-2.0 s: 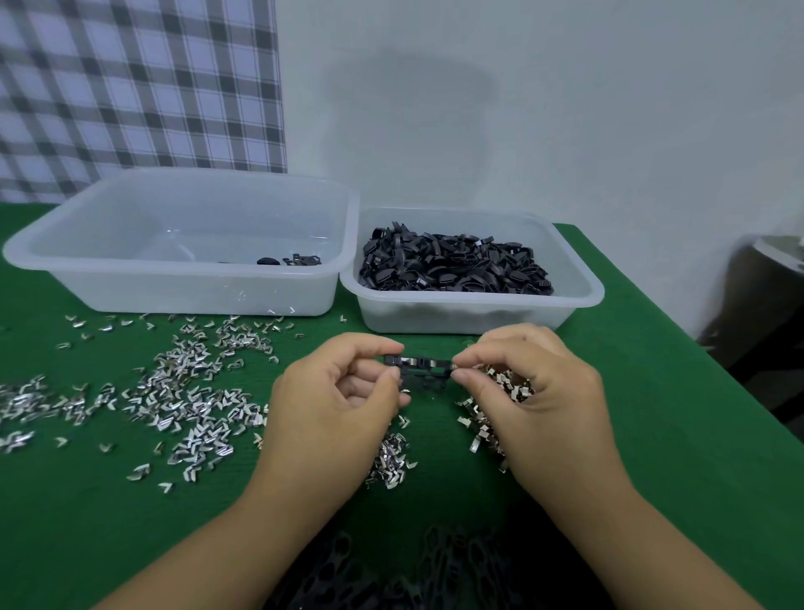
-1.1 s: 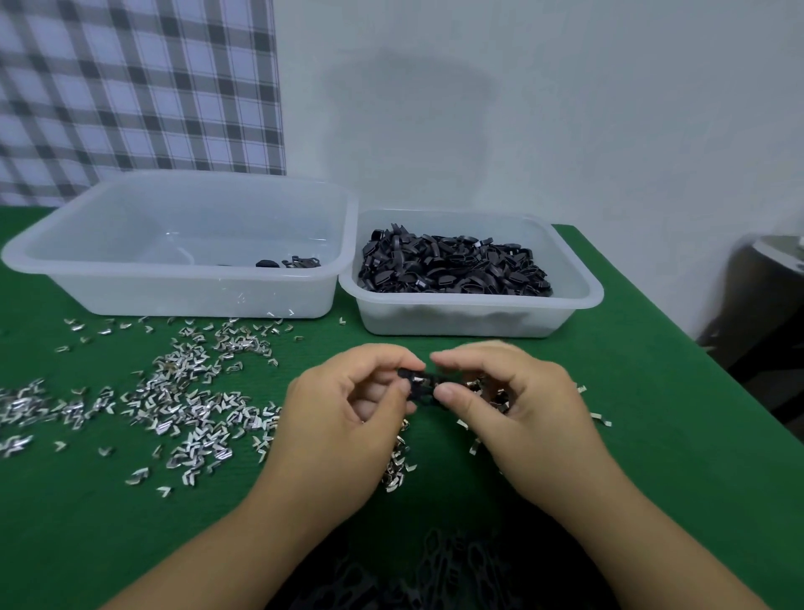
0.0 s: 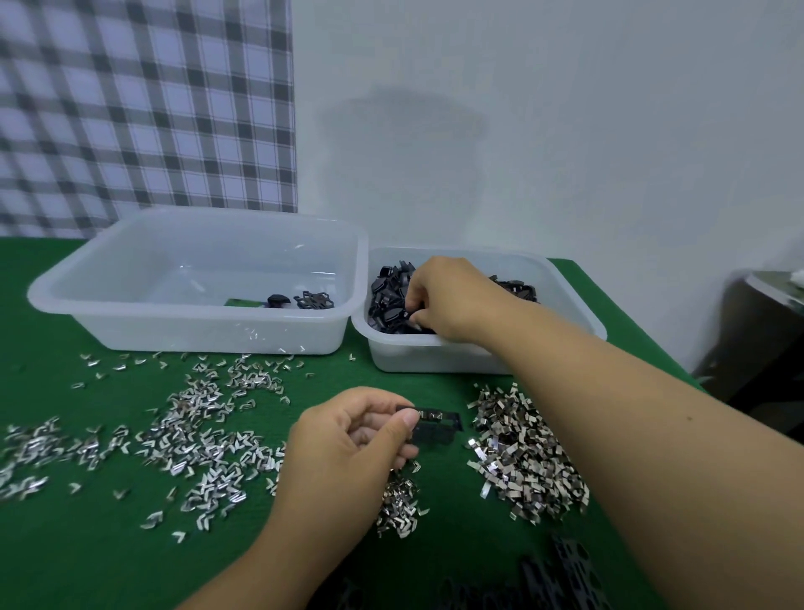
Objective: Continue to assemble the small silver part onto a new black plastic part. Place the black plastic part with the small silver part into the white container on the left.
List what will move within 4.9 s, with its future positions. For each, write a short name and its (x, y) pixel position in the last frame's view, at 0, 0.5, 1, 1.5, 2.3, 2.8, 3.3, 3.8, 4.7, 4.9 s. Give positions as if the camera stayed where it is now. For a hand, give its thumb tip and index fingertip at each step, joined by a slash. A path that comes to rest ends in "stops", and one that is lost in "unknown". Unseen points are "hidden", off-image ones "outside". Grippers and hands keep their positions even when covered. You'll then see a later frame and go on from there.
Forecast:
black slotted plastic frame: (430, 426) (426, 418) (422, 414) (423, 416) (392, 319) (312, 302) (322, 301) stops
black slotted plastic frame: hidden hidden hidden hidden hidden hidden (544, 593) (485, 496) (440, 416) (431, 408)
small black oval cap: hidden (426, 300) (460, 402) (458, 411) (421, 320) hidden hidden hidden hidden hidden
small bent silver clip: (435, 415) (429, 408) (425, 402) (428, 406) (397, 319) hidden hidden hidden hidden hidden
left hand: (412, 416)/(420, 419) (404, 408)/(412, 412) (392, 402)/(403, 405) (398, 403)/(414, 406) (391, 397)/(406, 384) (386, 399)/(409, 410) (435, 429)/(445, 441) (441, 425)/(454, 446) (428, 427)/(424, 391) (418, 414)/(413, 394)
right hand: (413, 317)/(412, 315) (419, 306)/(425, 299) (456, 412)/(450, 396) (453, 418)/(445, 402) (420, 316)/(408, 302) (322, 301)/(317, 298) outside/(471, 568) (491, 499)/(498, 477) (467, 424)/(471, 415) (457, 422)/(459, 413)

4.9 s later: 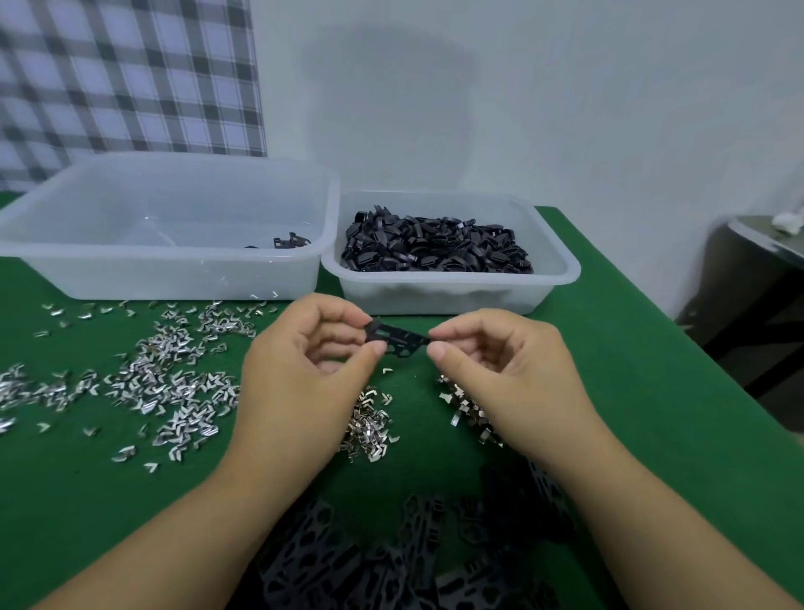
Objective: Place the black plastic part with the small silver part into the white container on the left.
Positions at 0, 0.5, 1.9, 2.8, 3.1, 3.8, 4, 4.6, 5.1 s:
black slotted plastic frame: (397, 338) (445, 309) (380, 348) (380, 350) (379, 349) (379, 349) (378, 357) (389, 371) (397, 373)
left hand: (386, 346)/(378, 323) (395, 351)/(401, 327) (369, 335)/(372, 336) (368, 338)/(373, 338) (367, 336)/(373, 338) (367, 337)/(372, 337) (369, 342)/(379, 343) (397, 353)/(404, 359) (411, 363)/(413, 347)
right hand: (424, 352)/(425, 342) (449, 339)/(456, 293) (446, 364)/(435, 346) (457, 357)/(441, 358) (451, 358)/(431, 349) (437, 363)/(433, 365) (433, 355)/(427, 354) (409, 355)/(406, 338) (418, 351)/(415, 353)

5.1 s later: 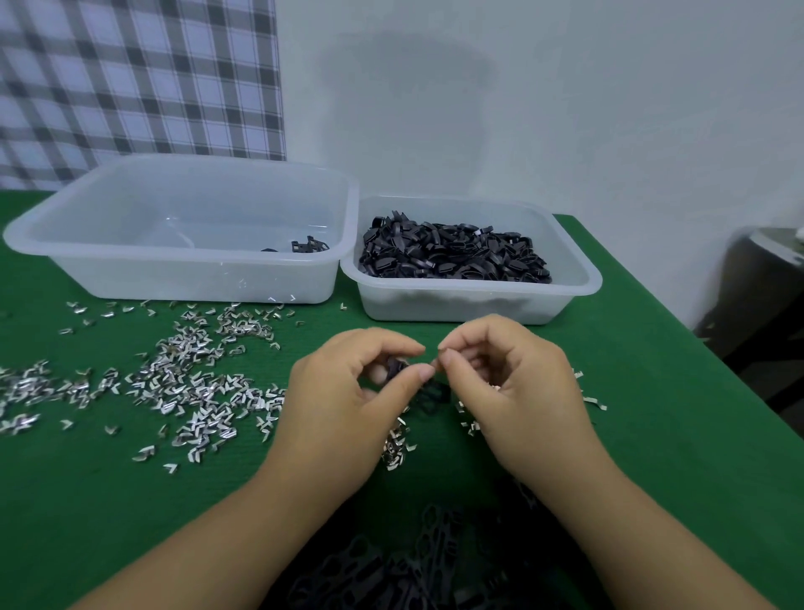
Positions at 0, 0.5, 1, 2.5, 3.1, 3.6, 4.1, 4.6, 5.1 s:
black slotted plastic frame: (417, 381) (414, 383) (423, 371) (435, 369) (426, 361) (416, 355) (408, 356) (419, 372) (427, 391)
flat silver metal strip: (436, 361) (425, 359) (435, 353) (427, 357) (420, 350) (411, 345) (403, 345) (416, 357) hidden
flat silver metal strip: hidden hidden hidden hidden hidden hidden (465, 337) (446, 353) (429, 353)
left hand: (431, 371)/(435, 355) (416, 356)/(416, 370) (407, 361)/(419, 335) (419, 369)/(426, 362) (413, 365)/(418, 355) (395, 355)/(403, 338) (389, 352)/(394, 336) (402, 366)/(423, 345) (420, 359)/(427, 369)
right hand: (439, 359)/(436, 361) (433, 366)/(425, 358) (453, 344)/(448, 344) (432, 360)/(434, 354) (432, 352)/(428, 354) (446, 377)/(444, 383) (458, 345)/(437, 329) (448, 352)/(447, 344) (432, 364)/(431, 342)

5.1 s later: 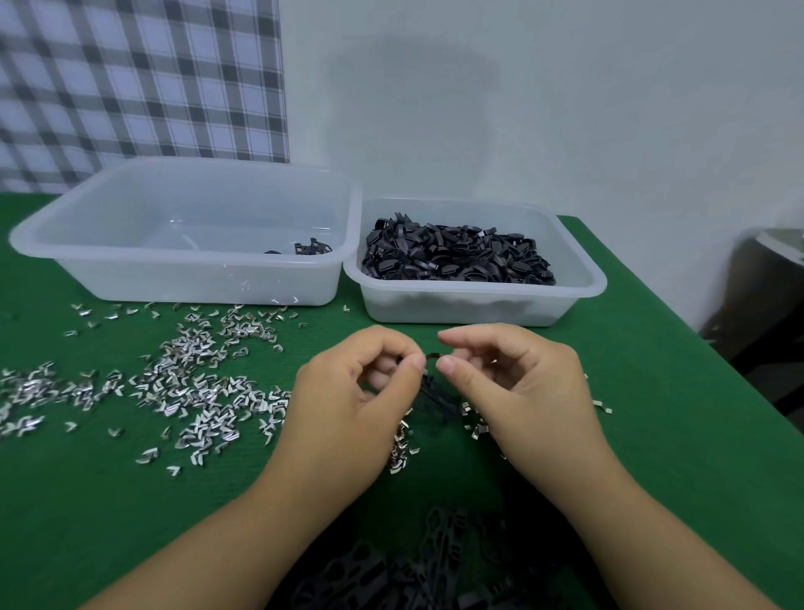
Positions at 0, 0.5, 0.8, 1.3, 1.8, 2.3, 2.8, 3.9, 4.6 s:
black slotted plastic frame: (430, 394) (437, 402) (428, 394) (432, 373) (428, 367) (427, 368) (427, 364) (395, 342) (399, 345)
flat silver metal strip: hidden hidden hidden hidden (421, 356) (420, 356) (420, 354) (386, 334) (390, 335)
flat silver metal strip: (432, 356) (442, 362) (444, 356) (446, 345) (441, 358) (439, 359) (435, 356) (405, 333) (410, 335)
left hand: (423, 362)/(430, 372) (435, 376)/(445, 364) (431, 370)/(438, 369) (405, 356)/(422, 346) (412, 360)/(424, 342) (411, 361)/(425, 345) (414, 366)/(426, 335) (378, 347)/(384, 314) (381, 347)/(384, 313)
right hand: (434, 367)/(434, 344) (443, 355)/(442, 356) (435, 372)/(426, 374) (458, 349)/(454, 344) (454, 359)/(450, 355) (449, 364)/(445, 357) (440, 360)/(439, 358) (396, 402)/(396, 402) (414, 397)/(405, 394)

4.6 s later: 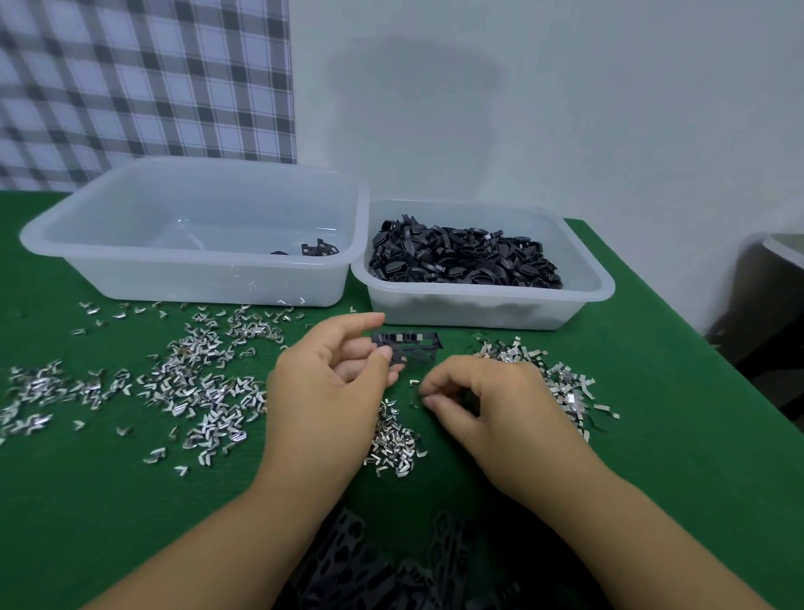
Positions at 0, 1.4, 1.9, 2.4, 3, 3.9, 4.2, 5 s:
black slotted plastic frame: (407, 347) (432, 369) (436, 371) (430, 366) (392, 337) (431, 362) (432, 365) (424, 366)
flat silver metal strip: (398, 337) hidden hidden hidden (384, 327) hidden hidden hidden
flat silver metal strip: (418, 337) hidden hidden hidden (404, 327) hidden hidden hidden
small bent silver clip: (421, 397) (435, 357) hidden hidden (386, 329) hidden hidden hidden
left hand: (389, 350)/(393, 315) (427, 373)/(425, 360) (423, 374)/(425, 345) (417, 366)/(408, 350) (369, 336)/(358, 320) (418, 365)/(426, 350) (419, 369)/(433, 352) (424, 368)/(436, 347)
right hand: (421, 399)/(413, 397) (438, 359)/(439, 358) (432, 369)/(428, 347) (423, 362)/(414, 355) (401, 398)/(388, 385) (445, 358)/(446, 351) (446, 361)/(447, 354) (431, 359)/(419, 361)

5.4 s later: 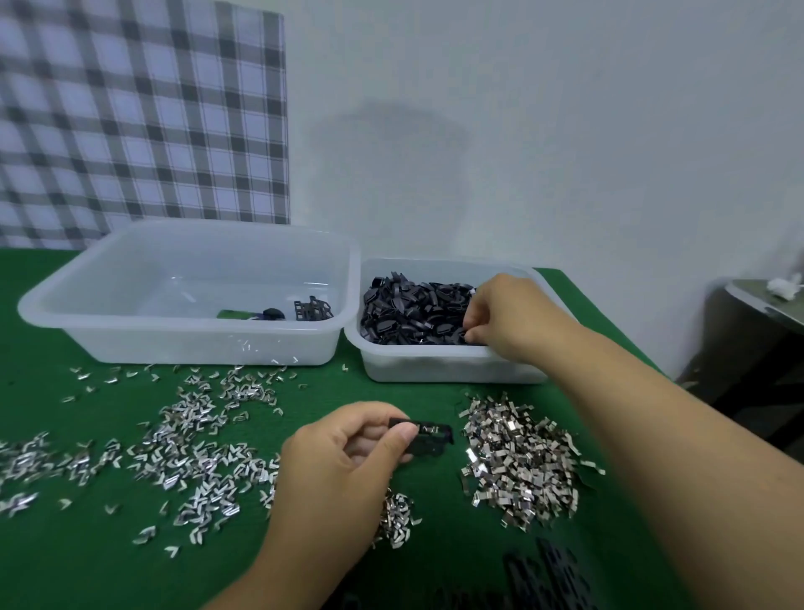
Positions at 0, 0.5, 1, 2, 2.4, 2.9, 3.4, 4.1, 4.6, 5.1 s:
black slotted plastic frame: (422, 436) (414, 429) (400, 424) (361, 390) (389, 406) (405, 418) (408, 420) (408, 425) stops
small black oval cap: hidden (476, 297) (443, 360) (353, 533) (443, 445) (458, 419) (453, 424) (443, 421) stops
small bent silver clip: (431, 429) (419, 420) (405, 413) (361, 379) (390, 394) (407, 404) (410, 407) (414, 414) (420, 419) (422, 418)
left hand: (412, 435)/(418, 430) (401, 420)/(408, 408) (389, 410)/(394, 408) (339, 371)/(339, 388) (367, 388)/(369, 397) (383, 400)/(386, 407) (387, 403)/(390, 408) (391, 407)/(399, 412) (397, 414)/(406, 413) (397, 418)/(409, 411)
right hand: (470, 331)/(465, 330) (463, 296)/(467, 298) (455, 428)/(452, 433) (346, 561)/(341, 532) (417, 471)/(455, 458) (441, 433)/(454, 422) (453, 421)/(445, 389) (443, 431)/(435, 412) (438, 427)/(428, 419) (439, 424)/(428, 424)

